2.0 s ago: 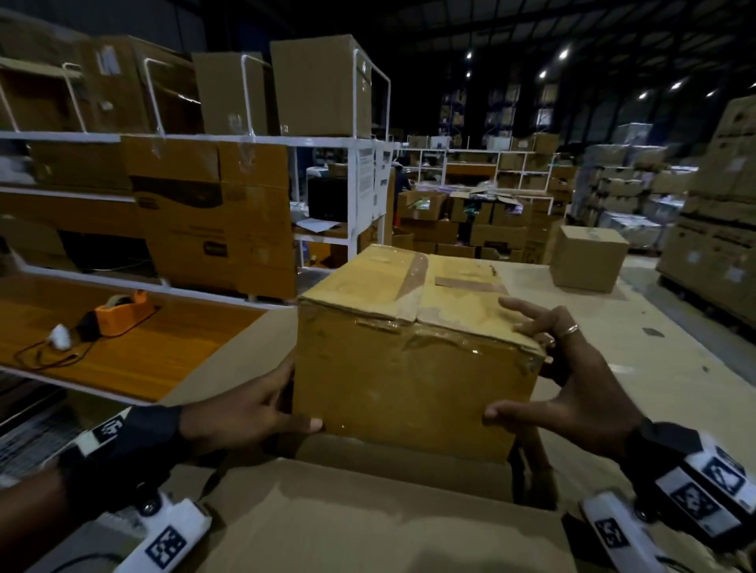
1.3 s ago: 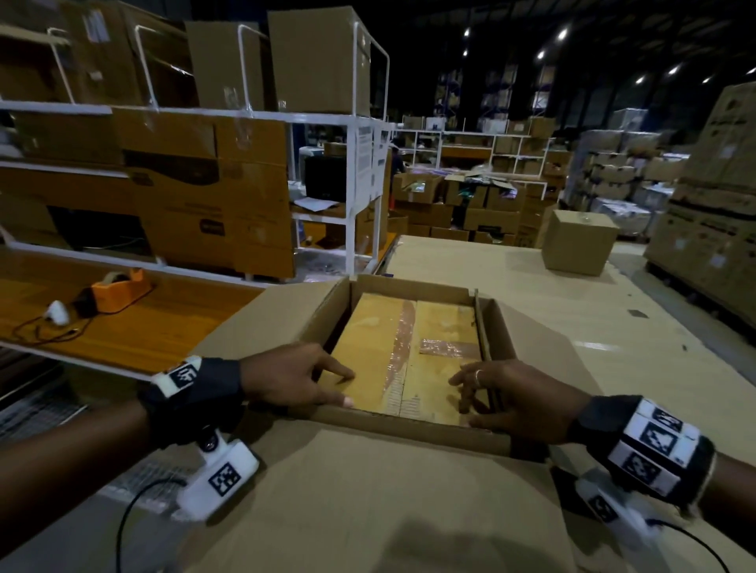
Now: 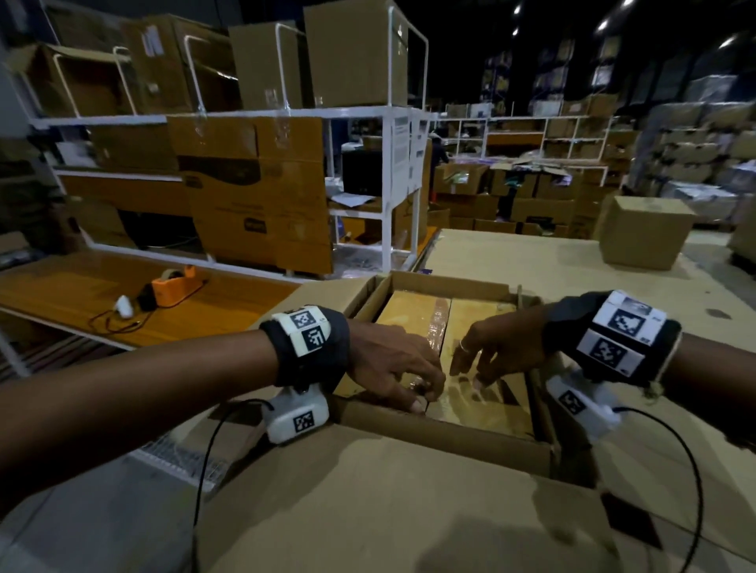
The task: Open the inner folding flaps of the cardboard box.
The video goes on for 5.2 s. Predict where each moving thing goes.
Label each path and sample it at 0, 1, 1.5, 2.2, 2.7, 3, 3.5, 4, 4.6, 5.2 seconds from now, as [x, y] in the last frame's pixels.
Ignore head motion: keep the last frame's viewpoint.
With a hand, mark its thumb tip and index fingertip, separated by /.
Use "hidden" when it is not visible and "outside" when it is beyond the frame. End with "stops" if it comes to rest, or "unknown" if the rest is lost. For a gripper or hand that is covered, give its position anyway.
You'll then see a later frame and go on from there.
yellow cardboard box: [439, 360] [403, 359] [399, 370] [422, 370] [426, 358] [434, 368] [465, 363] [471, 370] [413, 364] [412, 364]
left hand: [425, 403]/[434, 392] [313, 351]/[320, 321] [316, 362]/[325, 322] [413, 372]/[412, 345] [395, 390]/[411, 389] [458, 383]/[488, 365] [602, 489]/[612, 411] [540, 404]/[541, 352] [355, 348]/[360, 313] [377, 330]/[379, 301]
right hand: [469, 377]/[446, 369] [370, 325]/[350, 288] [346, 347]/[319, 307] [471, 358]/[450, 347] [464, 367]/[442, 362] [485, 313]/[477, 319] [605, 373]/[573, 360] [579, 325]/[542, 310] [423, 319]/[433, 321] [415, 336]/[447, 355]

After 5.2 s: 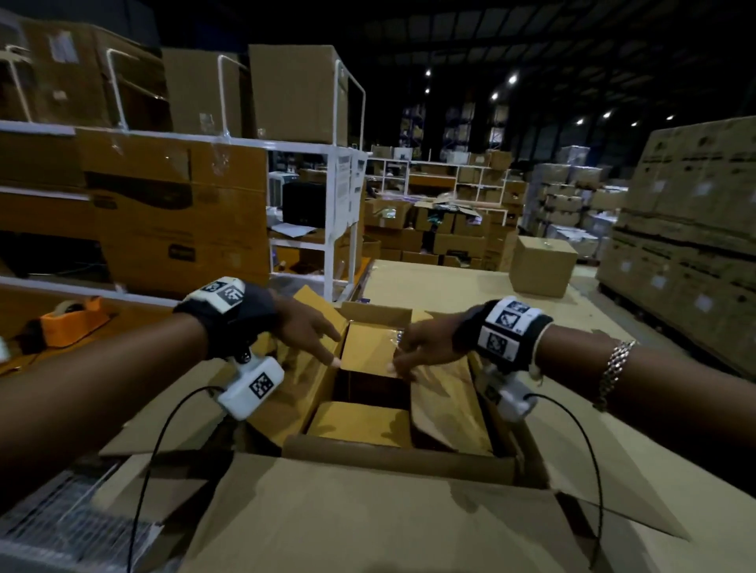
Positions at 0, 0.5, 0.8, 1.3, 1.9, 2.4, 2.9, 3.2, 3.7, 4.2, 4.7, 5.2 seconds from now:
yellow cardboard box: [378, 392] [401, 392] [399, 392] [393, 393] [377, 395] [402, 391] [405, 391] [399, 387] [395, 387] [395, 387] [402, 396] [423, 385]
left hand: [343, 361]/[339, 332] [372, 360]/[362, 329] [390, 351]/[379, 328] [376, 371]/[367, 372] [353, 377]/[365, 366] [402, 351]/[406, 300] [389, 366]/[391, 313] [386, 359]/[389, 303] [381, 363]/[377, 308] [379, 366]/[377, 308] [394, 403]/[383, 367] [421, 360]/[394, 379]
right hand: [382, 364]/[411, 381] [517, 395]/[508, 371] [497, 366]/[481, 347] [392, 299]/[392, 307] [402, 386]/[397, 389] [519, 367]/[517, 364] [464, 335]/[477, 334] [431, 344]/[430, 296] [424, 349]/[427, 296] [420, 346]/[419, 292] [411, 383]/[396, 327] [438, 375]/[427, 384]

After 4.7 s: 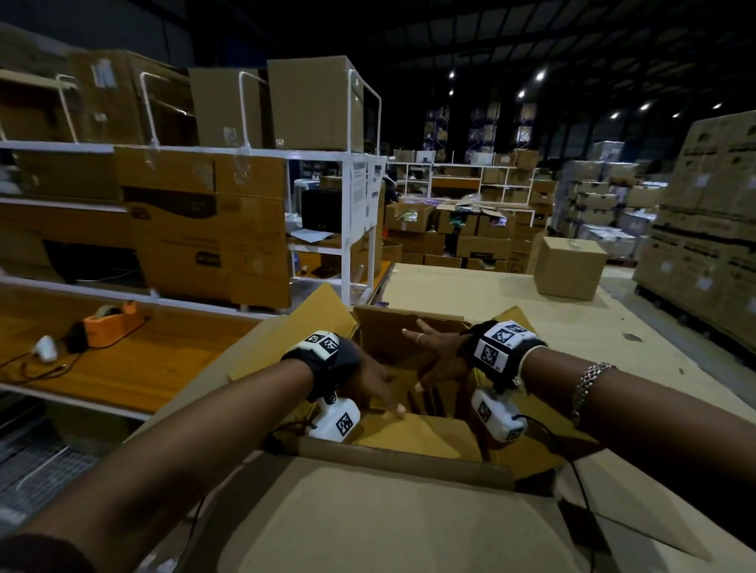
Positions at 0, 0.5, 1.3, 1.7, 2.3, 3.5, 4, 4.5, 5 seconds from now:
yellow cardboard box: [408, 399] [418, 388] [398, 408] [391, 406] [488, 455] hidden hidden hidden hidden
left hand: [400, 406]/[391, 370] [418, 362]/[395, 381] [386, 391]/[366, 417] [402, 364]/[409, 362] outside outside outside outside outside
right hand: [417, 386]/[405, 330] [436, 378]/[429, 387] [458, 415]/[449, 438] [475, 402]/[455, 371] outside outside outside outside outside

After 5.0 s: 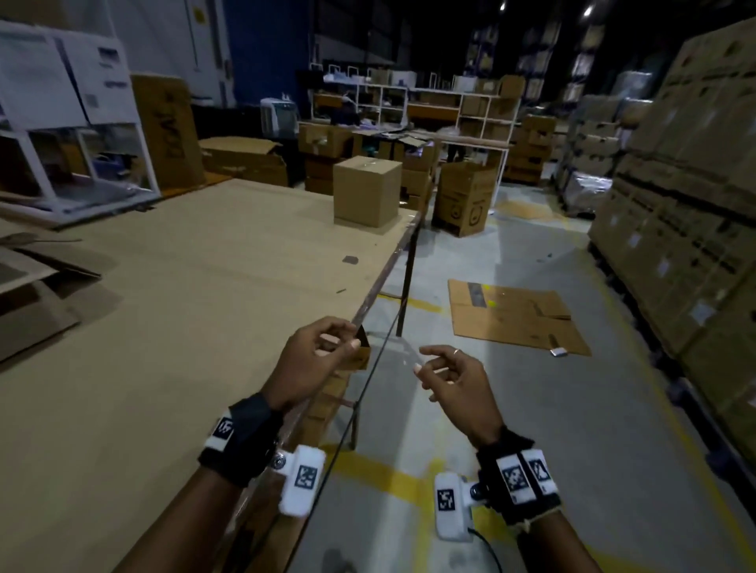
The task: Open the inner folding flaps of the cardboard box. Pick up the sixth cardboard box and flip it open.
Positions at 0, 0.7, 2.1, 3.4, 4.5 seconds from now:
small plain brown cardboard box: [367, 191] [367, 191] [367, 190] [349, 210] [336, 240]
left hand: [356, 342]/[355, 333] [359, 225]/[352, 215] [367, 194]/[356, 184] [339, 193]/[326, 179] [319, 223]/[307, 226]
right hand: [418, 366]/[420, 353] [382, 225]/[386, 215] [373, 190]/[379, 169] [356, 189]/[359, 183] [360, 218]/[374, 210]

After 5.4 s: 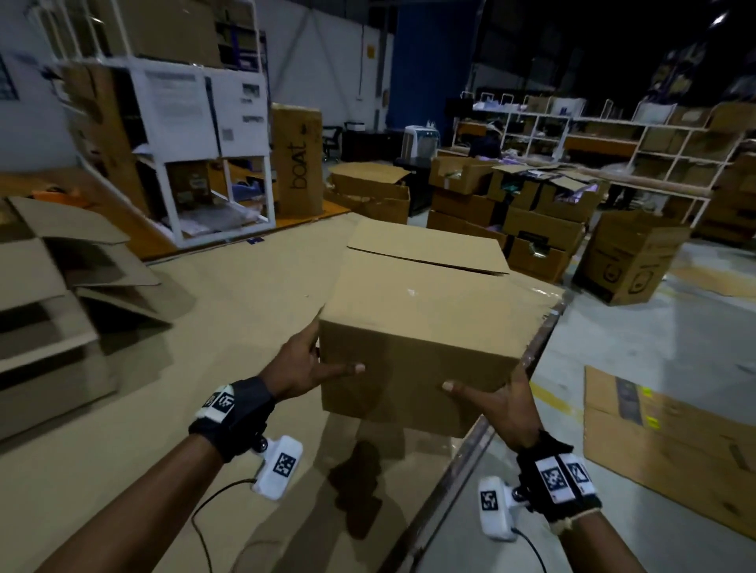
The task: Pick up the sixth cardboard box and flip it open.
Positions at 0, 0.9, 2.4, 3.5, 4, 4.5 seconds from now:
small plain brown cardboard box: [419, 331] outside outside outside outside outside
left hand: [358, 365]/[343, 322] outside outside outside outside outside
right hand: [447, 390]/[473, 350] outside outside outside unknown

